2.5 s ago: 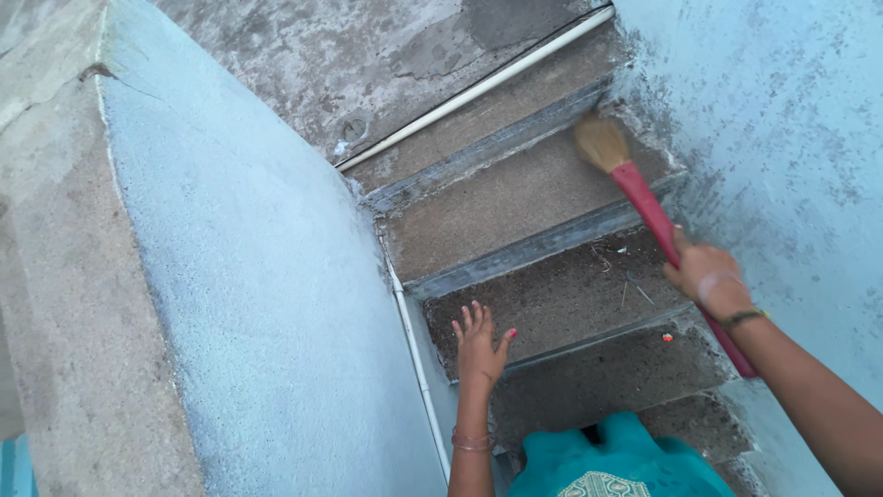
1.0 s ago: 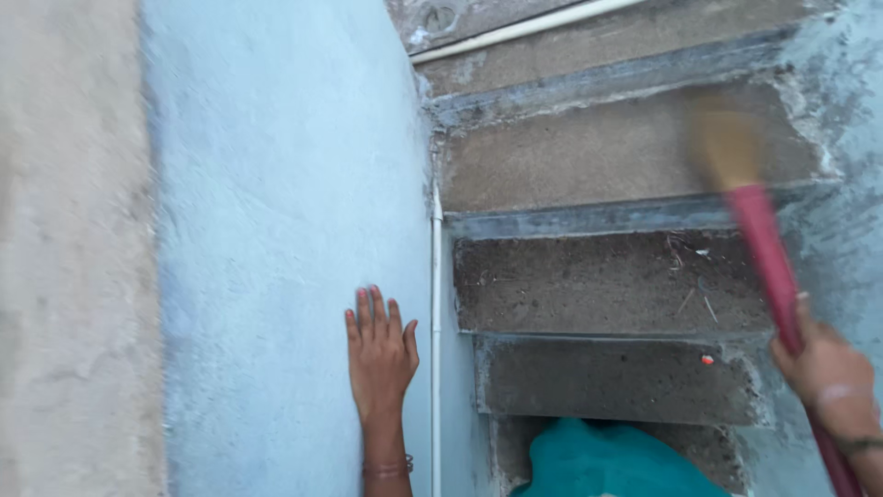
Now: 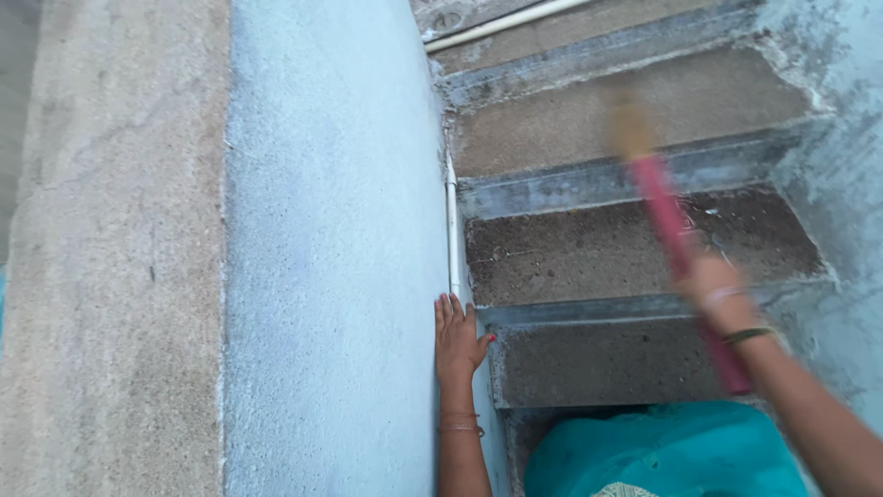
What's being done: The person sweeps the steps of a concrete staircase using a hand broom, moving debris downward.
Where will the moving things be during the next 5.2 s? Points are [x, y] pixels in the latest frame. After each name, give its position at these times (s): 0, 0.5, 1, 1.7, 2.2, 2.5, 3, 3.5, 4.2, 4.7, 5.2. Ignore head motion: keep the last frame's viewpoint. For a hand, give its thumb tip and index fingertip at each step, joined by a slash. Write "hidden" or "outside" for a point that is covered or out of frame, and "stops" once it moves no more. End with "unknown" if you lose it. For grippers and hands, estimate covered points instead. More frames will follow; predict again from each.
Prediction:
grass hand broom with pink handle: [673, 232] [756, 310] [807, 344] [788, 322] [782, 304] [793, 317] [816, 330] [855, 417] [830, 389] [846, 387] [815, 352]
left hand: [495, 333]/[467, 299] [492, 335]/[468, 307] [554, 357]/[532, 323] [567, 377]/[551, 338] [582, 385]/[567, 348] [620, 388]/[603, 349] [669, 387]/[649, 347] [712, 382]/[693, 340] [699, 385]/[677, 346] [669, 379]/[648, 344] [671, 378]/[649, 344]
right hand: [676, 281]/[692, 274] [751, 391]/[780, 345] [783, 391]/[818, 351] [771, 375]/[802, 336] [780, 366]/[801, 329] [777, 365]/[810, 323] [819, 376]/[841, 344] [868, 480]/outside [856, 483]/[871, 420] [844, 458]/[867, 403] [807, 422]/[834, 372]

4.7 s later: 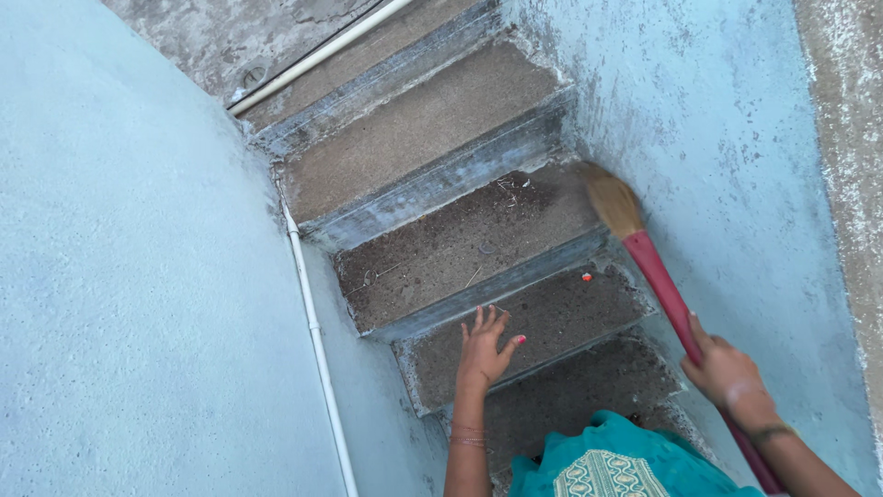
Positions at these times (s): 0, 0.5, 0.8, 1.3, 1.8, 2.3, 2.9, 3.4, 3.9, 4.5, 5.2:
grass hand broom with pink handle: [671, 304] [643, 280] [634, 285] [631, 275] [601, 282] [606, 288] [590, 336] [699, 403] [659, 311] [631, 267] [623, 265]
right hand: [682, 364]/[687, 313] [651, 342]/[660, 293] [648, 345]/[655, 296] [639, 331]/[646, 285] [632, 332]/[627, 286] [655, 344]/[642, 300] [683, 394]/[652, 353] [789, 478]/[751, 427] [704, 394]/[705, 346] [636, 319]/[646, 274] [633, 313]/[641, 271]

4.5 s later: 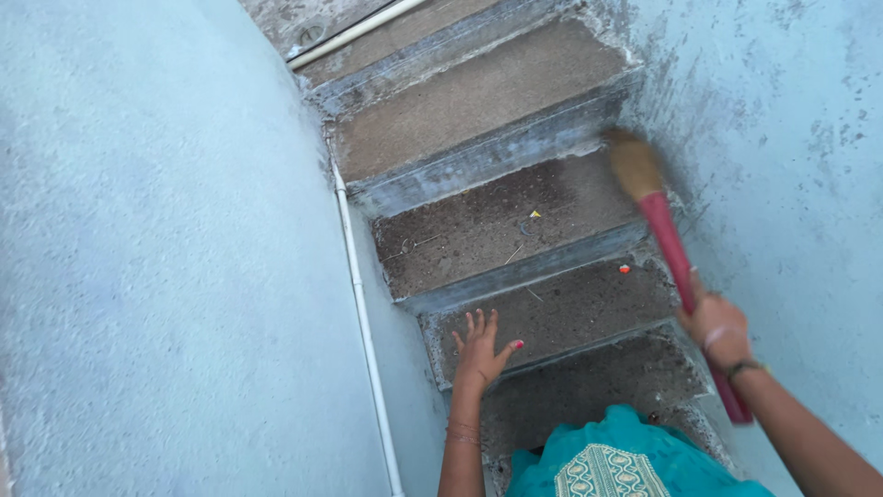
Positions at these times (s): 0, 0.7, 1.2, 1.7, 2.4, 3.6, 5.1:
grass hand broom with pink handle: [676, 260] [668, 257] [656, 273] [639, 264] [658, 284] [667, 302] [559, 312]
left hand: [522, 344]/[493, 310] [508, 344]/[482, 312] [524, 341]/[500, 307] [529, 334]/[505, 302] [536, 334]/[511, 304] [512, 348]/[490, 319] [510, 346]/[482, 328]
right hand: [677, 312]/[691, 268] [675, 306]/[686, 264] [666, 323]/[673, 281] [651, 304]/[653, 265] [684, 359]/[694, 313] [695, 384]/[703, 336] [634, 362]/[615, 320]

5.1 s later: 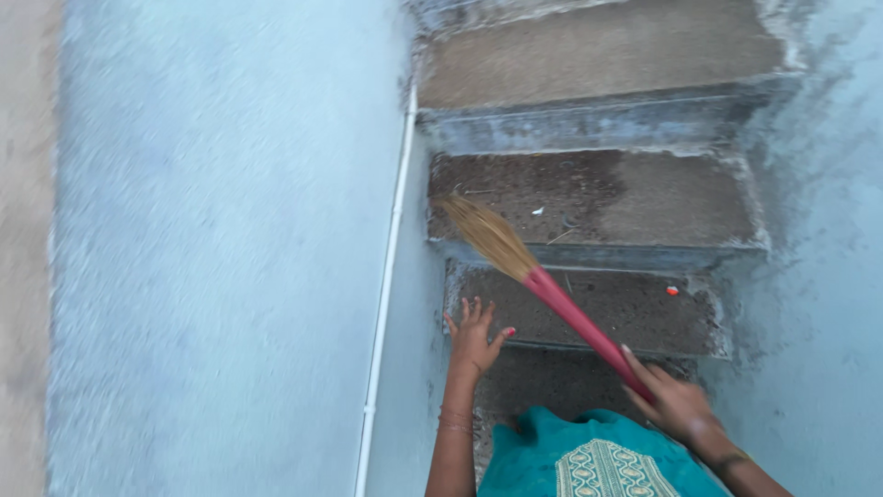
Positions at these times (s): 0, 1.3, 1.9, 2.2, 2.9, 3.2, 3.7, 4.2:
grass hand broom with pink handle: [574, 318] [490, 288] [470, 280] [468, 287] [471, 269] [483, 283] [514, 281] [523, 298]
left hand: [512, 331]/[491, 303] [427, 334]/[419, 305] [438, 321]/[426, 290] [432, 297]/[418, 266] stops
right hand: [630, 395]/[628, 348] [500, 335]/[512, 296] [474, 314]/[492, 282] [468, 317]/[488, 285] [474, 298]/[491, 273] [477, 321]/[502, 289] [500, 315]/[527, 286] [524, 351]/[542, 314]

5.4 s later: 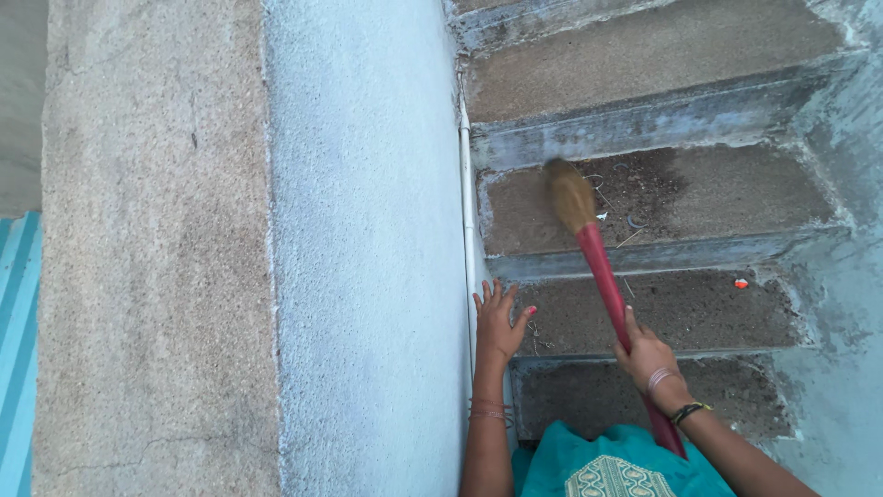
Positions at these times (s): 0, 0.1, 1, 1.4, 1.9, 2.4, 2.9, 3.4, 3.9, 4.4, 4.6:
grass hand broom with pink handle: [608, 290] [600, 288] [634, 296] [734, 317] [763, 254] [768, 287] [882, 280] [754, 332] [738, 389] [787, 281] [818, 275]
left hand: [532, 307]/[514, 285] [532, 308]/[514, 285] [539, 309]/[521, 286] [558, 307]/[538, 285] [594, 302]/[572, 278] [614, 300]/[589, 277] [622, 300]/[597, 276] [622, 300]/[597, 277] [628, 304]/[605, 279] [645, 305]/[622, 279] [644, 306]/[620, 280]
right hand: [615, 344]/[627, 302] [616, 340]/[625, 298] [651, 347]/[664, 309] [744, 390]/[767, 343] [781, 286]/[798, 269] [835, 346]/[830, 305] outside [847, 414]/[839, 366] [834, 456]/[818, 407] [821, 346]/[828, 300] [831, 345]/[848, 295]

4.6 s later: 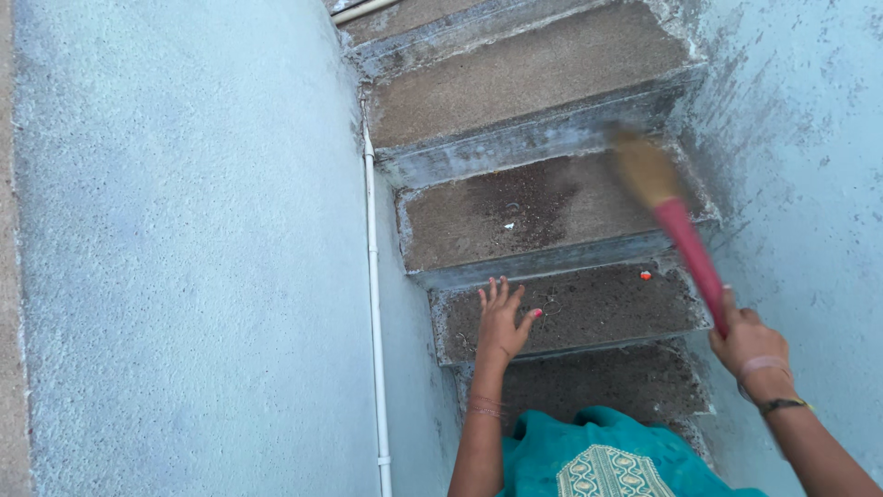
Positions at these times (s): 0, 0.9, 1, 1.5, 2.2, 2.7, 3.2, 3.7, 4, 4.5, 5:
grass hand broom with pink handle: [700, 269] [599, 273] [586, 281] [637, 299] [639, 303] [632, 329] [671, 282] [674, 269] [635, 279] [684, 275] [658, 267]
left hand: [540, 310]/[521, 286] [524, 314]/[507, 290] [522, 316]/[505, 292] [525, 311]/[507, 287] [537, 310]/[517, 286] [537, 310]/[517, 287] [548, 309]/[531, 285] [559, 312]/[539, 285] [563, 312]/[538, 278] [547, 319]/[507, 278] [522, 324]/[483, 288]
right hand: [712, 334]/[725, 286] [613, 310]/[616, 271] [607, 325]/[611, 282] [662, 356]/[671, 310] [671, 375]/[678, 327] [695, 411]/[695, 359] [707, 356]/[719, 310] [687, 332]/[700, 285] [656, 330]/[662, 284] [675, 327]/[700, 287] [658, 319]/[675, 277]

